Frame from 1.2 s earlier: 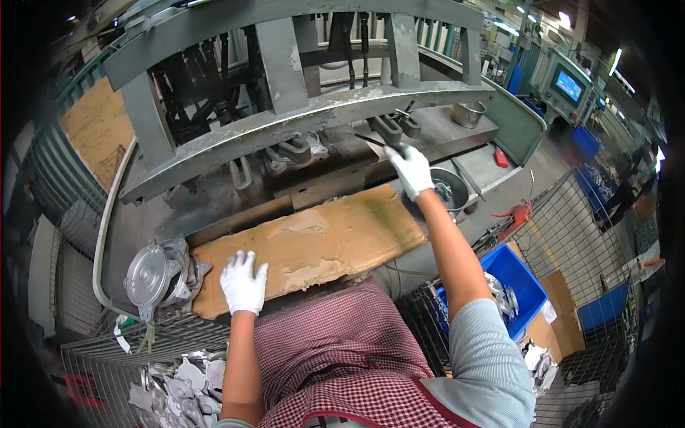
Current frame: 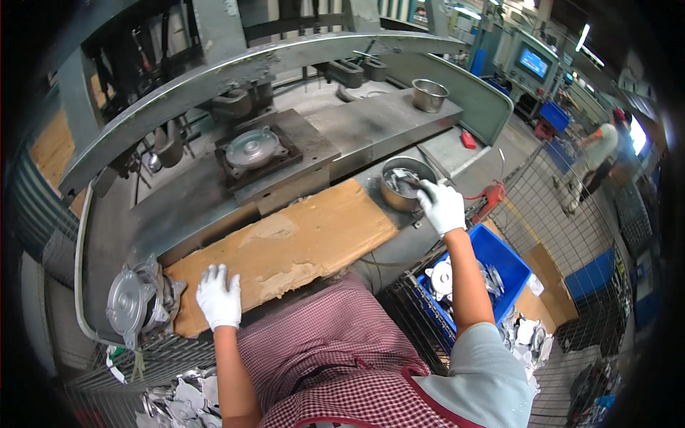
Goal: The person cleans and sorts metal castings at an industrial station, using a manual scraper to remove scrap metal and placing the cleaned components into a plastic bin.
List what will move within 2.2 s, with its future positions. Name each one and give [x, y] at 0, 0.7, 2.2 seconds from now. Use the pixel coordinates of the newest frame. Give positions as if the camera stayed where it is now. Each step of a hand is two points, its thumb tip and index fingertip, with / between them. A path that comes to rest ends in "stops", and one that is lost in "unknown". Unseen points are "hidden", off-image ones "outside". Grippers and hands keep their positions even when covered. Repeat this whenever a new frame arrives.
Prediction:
right hand: [419, 193]/[425, 183] [444, 186]/[446, 195] [452, 178]/[452, 190]

